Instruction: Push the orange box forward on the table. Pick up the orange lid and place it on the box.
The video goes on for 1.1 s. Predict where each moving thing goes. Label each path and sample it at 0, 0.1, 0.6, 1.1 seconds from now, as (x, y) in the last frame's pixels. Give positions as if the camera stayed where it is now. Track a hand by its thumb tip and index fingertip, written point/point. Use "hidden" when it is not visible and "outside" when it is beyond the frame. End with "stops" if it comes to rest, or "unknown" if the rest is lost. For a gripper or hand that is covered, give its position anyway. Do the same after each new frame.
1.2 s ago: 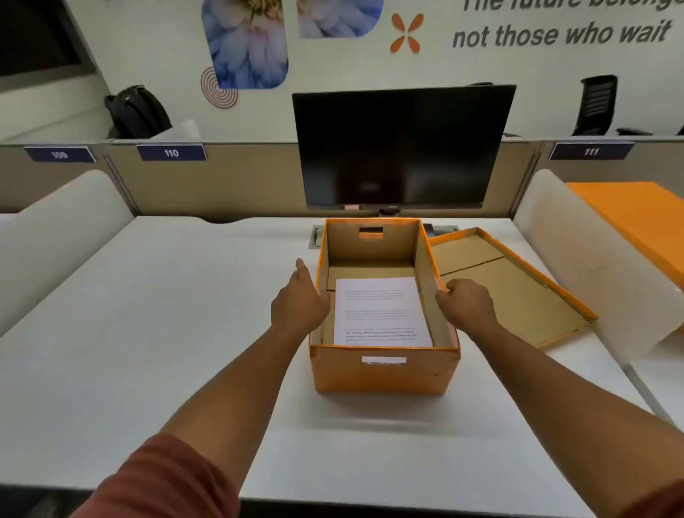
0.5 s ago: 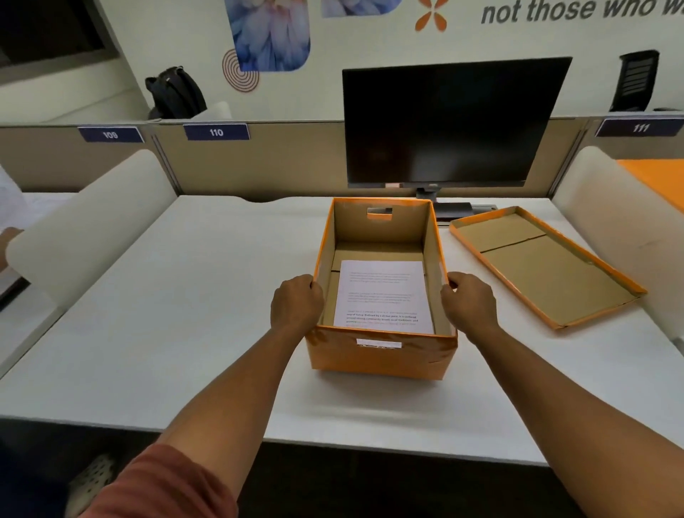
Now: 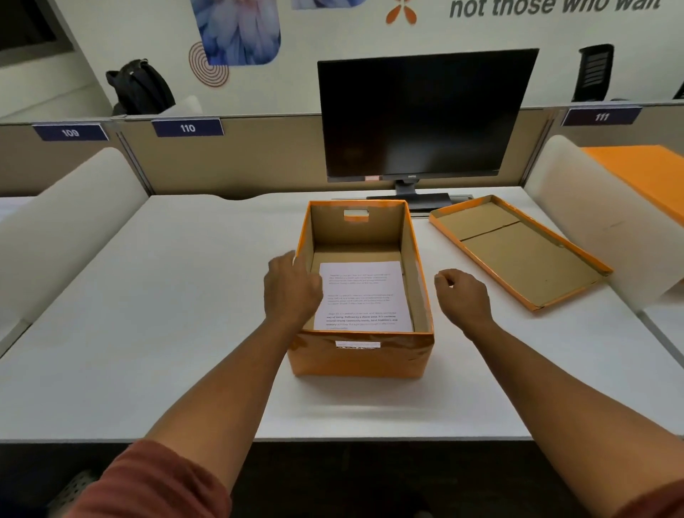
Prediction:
left hand: (317, 272)/(305, 262) (338, 264)/(326, 250) (405, 243)/(400, 234) (424, 224)/(423, 223)
right hand: (442, 276)/(437, 283) (452, 278)/(454, 271) (502, 283)/(503, 279) (517, 291)/(511, 285)

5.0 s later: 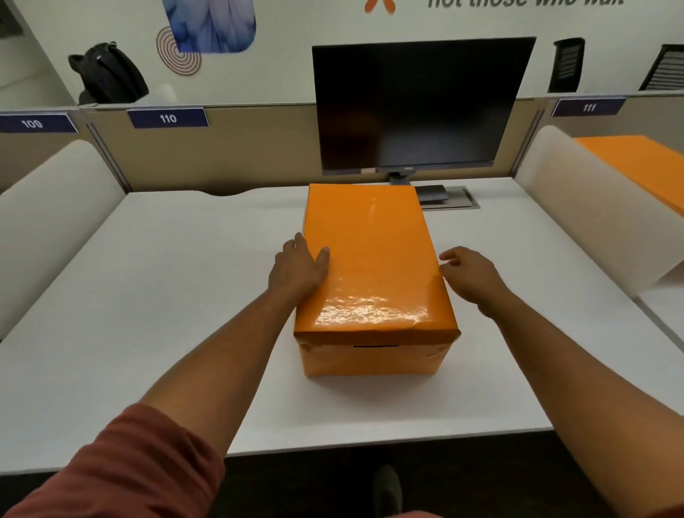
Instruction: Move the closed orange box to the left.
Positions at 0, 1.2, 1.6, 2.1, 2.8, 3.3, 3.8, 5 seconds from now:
orange cardboard box: (373, 347) (373, 347) (373, 347) (377, 337) (335, 312) (233, 300) (108, 282) (55, 265)
orange box lid: (371, 256) (372, 273) (373, 268) (372, 258) (328, 239) (225, 231) (122, 215) (66, 213)
left hand: (327, 247)/(298, 233) (315, 201)/(306, 204) (311, 213)/(313, 233) (320, 254)/(314, 268) (262, 256)/(255, 257) (151, 256)/(148, 255) (55, 234)/(50, 231) (30, 230)/(31, 228)
right hand: (441, 264)/(442, 254) (390, 206)/(379, 194) (404, 213)/(399, 204) (422, 253)/(434, 242) (383, 245)/(392, 248) (277, 232)/(292, 228) (178, 222)/(194, 223) (103, 224)/(134, 219)

